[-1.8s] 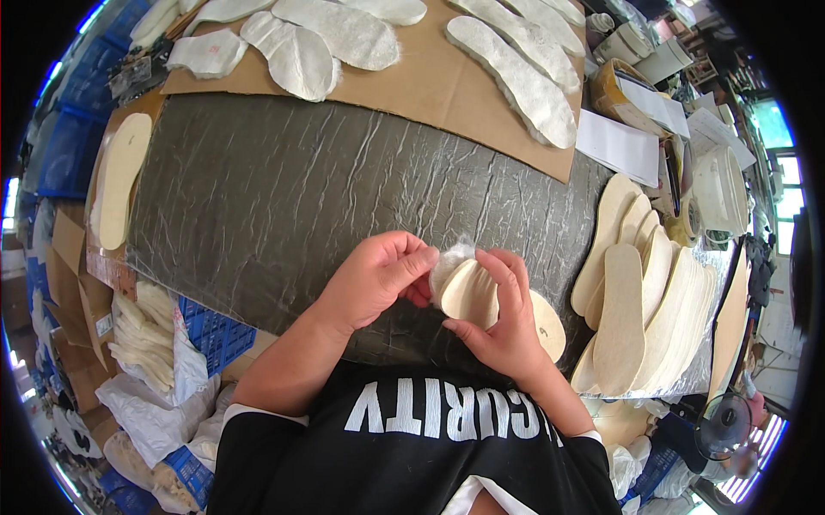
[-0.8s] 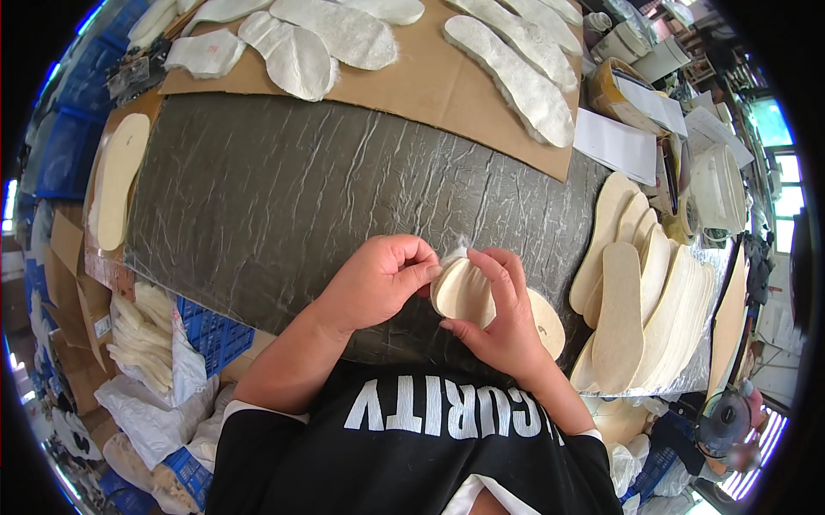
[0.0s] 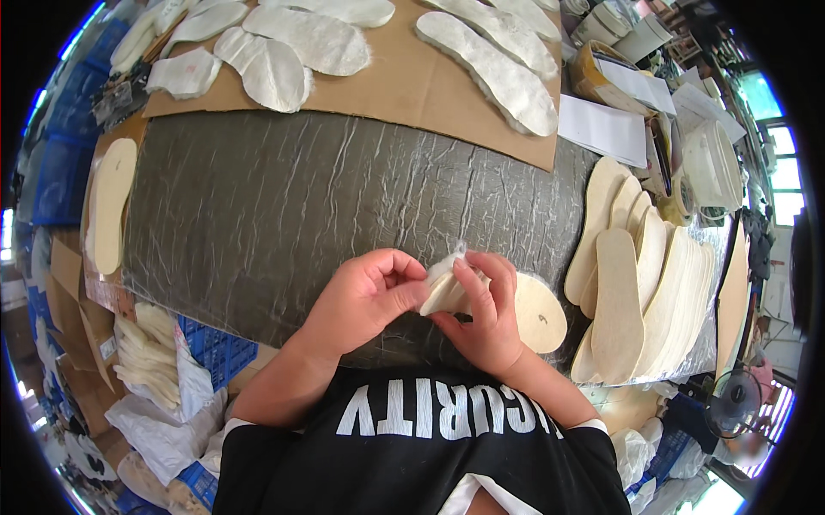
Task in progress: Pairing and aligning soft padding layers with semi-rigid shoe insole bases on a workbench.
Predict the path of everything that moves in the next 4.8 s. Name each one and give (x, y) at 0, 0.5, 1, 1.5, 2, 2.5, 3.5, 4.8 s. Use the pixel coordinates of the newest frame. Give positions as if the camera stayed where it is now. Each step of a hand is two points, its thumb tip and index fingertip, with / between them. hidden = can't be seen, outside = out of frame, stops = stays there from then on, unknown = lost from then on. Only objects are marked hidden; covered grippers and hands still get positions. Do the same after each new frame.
cream insole base with white fleece padding: (492, 299) (493, 295) (491, 293) (473, 307) (473, 310) (465, 316) (458, 332) (462, 269)
left hand: (421, 281)/(423, 281) (426, 284)/(423, 296) (424, 282)/(417, 296) (406, 302)/(393, 304) (403, 317)/(395, 292) (406, 301)/(428, 295) (412, 321)/(428, 319) (386, 307)/(395, 252)
right hand: (434, 313)/(452, 261) (433, 315)/(442, 288) (431, 315)/(439, 282) (447, 313)/(441, 270) (440, 331)/(458, 302) (440, 285)/(435, 296) (418, 290)/(431, 303) (519, 264)/(502, 258)

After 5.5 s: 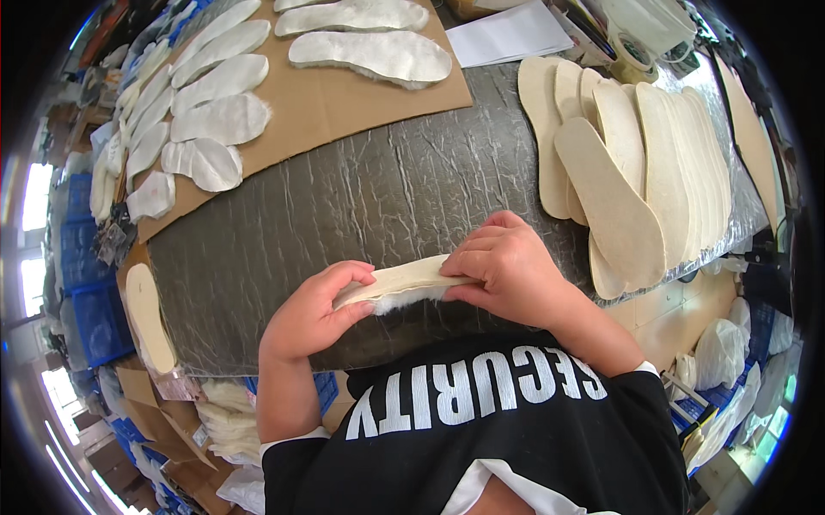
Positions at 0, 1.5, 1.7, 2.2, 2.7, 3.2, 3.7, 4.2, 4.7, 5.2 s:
cream insole base with white fleece padding: (425, 278) (451, 267) (448, 272) (461, 306) (457, 299) (462, 298) (457, 308) (456, 308) (455, 308) (450, 304)
left hand: (370, 310)/(368, 284) (383, 298)/(381, 270) (371, 281)/(354, 271) (385, 273)/(384, 271) (376, 285)/(358, 255) (391, 298)/(390, 289) (367, 292)/(357, 295) (366, 283)/(361, 282) (374, 285)/(370, 283) (374, 287)/(369, 280)
right hand: (451, 302)/(449, 273) (441, 285)/(448, 283) (440, 284)/(450, 284) (389, 250)/(403, 260) (396, 250)/(408, 259) (400, 248)/(404, 252) (396, 263)/(402, 283) (411, 297)/(400, 283) (405, 291)/(413, 283) (419, 284)/(431, 278)

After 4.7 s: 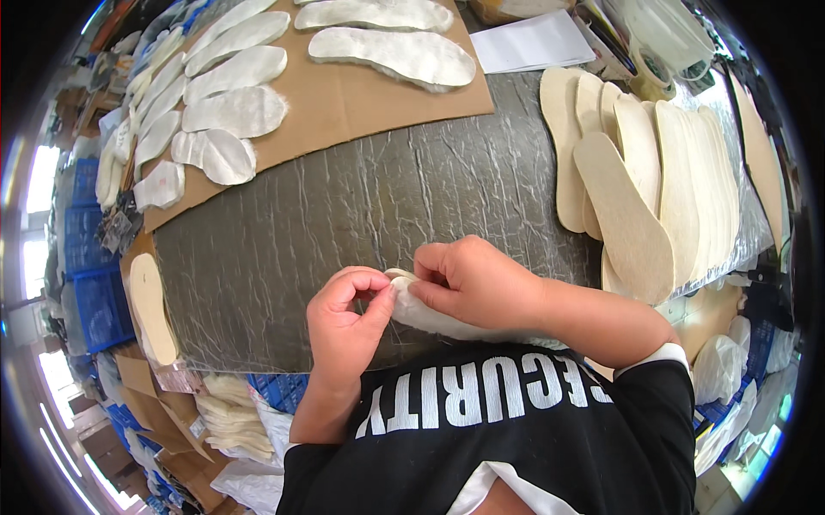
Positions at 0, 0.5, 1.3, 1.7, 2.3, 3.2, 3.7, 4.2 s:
cream insole base with white fleece padding: (469, 317) (466, 313) (485, 280) (475, 310) (478, 312) (477, 328) stops
left hand: (389, 289)/(385, 287) (390, 292)/(386, 284) (371, 280)/(363, 268) (418, 324)/(404, 295) (414, 330)/(399, 313) (413, 324)/(419, 319) (414, 326)/(419, 321) (409, 339)/(414, 337)
right hand: (421, 297)/(429, 290) (436, 291)/(448, 286) (426, 236)/(424, 251) (410, 280)/(399, 296) (422, 272)/(409, 290) (419, 301)/(429, 313) (409, 292)/(428, 303) (417, 298)/(432, 302)

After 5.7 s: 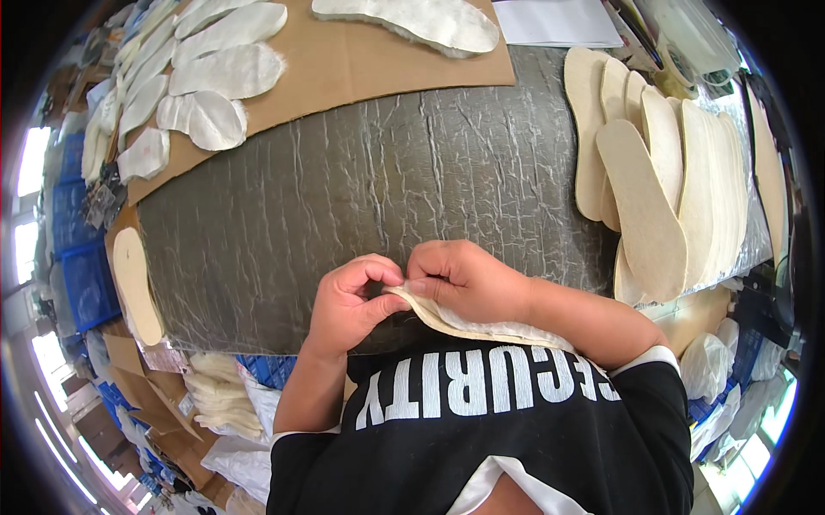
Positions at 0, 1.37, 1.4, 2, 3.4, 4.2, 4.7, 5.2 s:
cream insole base with white fleece padding: (474, 324) (479, 247) (472, 240) (421, 207) (396, 216) (387, 215) (415, 277) (432, 273)
left hand: (407, 306)/(397, 286) (424, 329)/(408, 313) (426, 322)/(410, 310) (434, 293)/(412, 296) (437, 299)/(431, 293) (444, 304)/(442, 293) (418, 285)/(413, 273) (428, 299)/(437, 293)
right hand: (409, 289)/(418, 292) (487, 278)/(475, 259) (480, 265)/(471, 247) (437, 240)/(482, 175) (428, 285)/(426, 252) (434, 296)/(430, 252) (499, 323)/(471, 293) (468, 292)/(466, 295)

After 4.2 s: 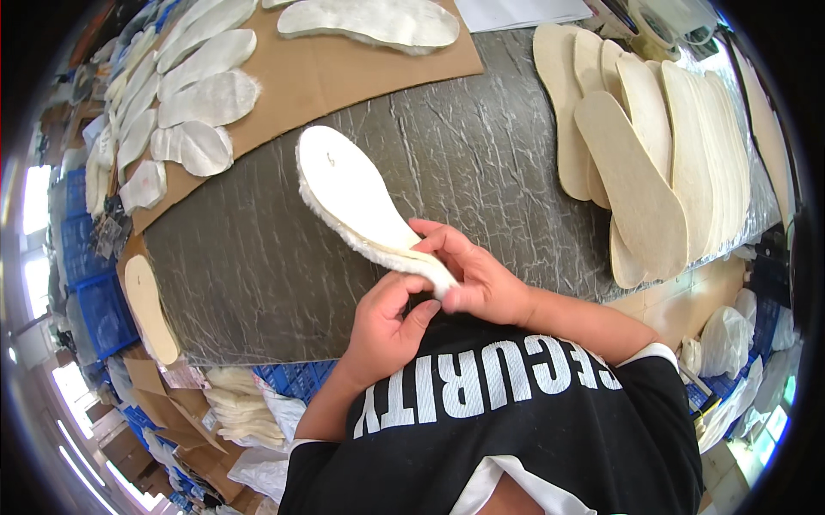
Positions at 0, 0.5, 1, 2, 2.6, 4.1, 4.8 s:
cream insole base with white fleece padding: (370, 219) (402, 276) (418, 271) (418, 281) (422, 302) (414, 307) (406, 291)
left hand: (435, 301)/(432, 291) (406, 284)/(396, 273) (417, 297)/(424, 290) (424, 288)/(420, 284) (431, 313)/(431, 311) (416, 325)/(419, 298) (389, 297)/(389, 278)
right hand: (423, 294)/(416, 251) (493, 316)/(460, 287) (454, 287)/(455, 290) (435, 269)/(444, 282) (439, 290)/(450, 294) (467, 323)/(463, 307) (485, 307)/(473, 290)

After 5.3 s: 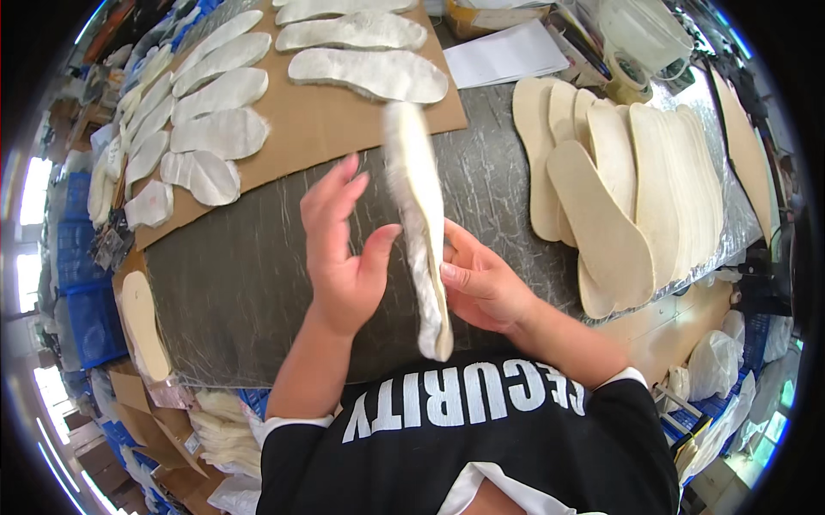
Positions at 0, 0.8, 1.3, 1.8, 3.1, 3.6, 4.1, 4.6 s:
cream insole base with white fleece padding: (421, 229) (445, 233) (454, 227) (455, 231) (424, 302) (417, 311) (413, 324) (418, 324)
left hand: (394, 221)/(363, 182) (442, 263)/(447, 265) (457, 282)/(449, 279) (446, 270)/(451, 272) (454, 352)/(460, 346) (446, 331)/(451, 338) (448, 343)/(452, 348) (457, 359)/(462, 350)
right hand: (444, 265)/(416, 214) (461, 257)/(431, 221) (461, 244)/(446, 208) (459, 258)/(444, 215) (476, 321)/(468, 323) (463, 330)/(460, 327) (484, 360)/(455, 339) (477, 358)/(465, 329)

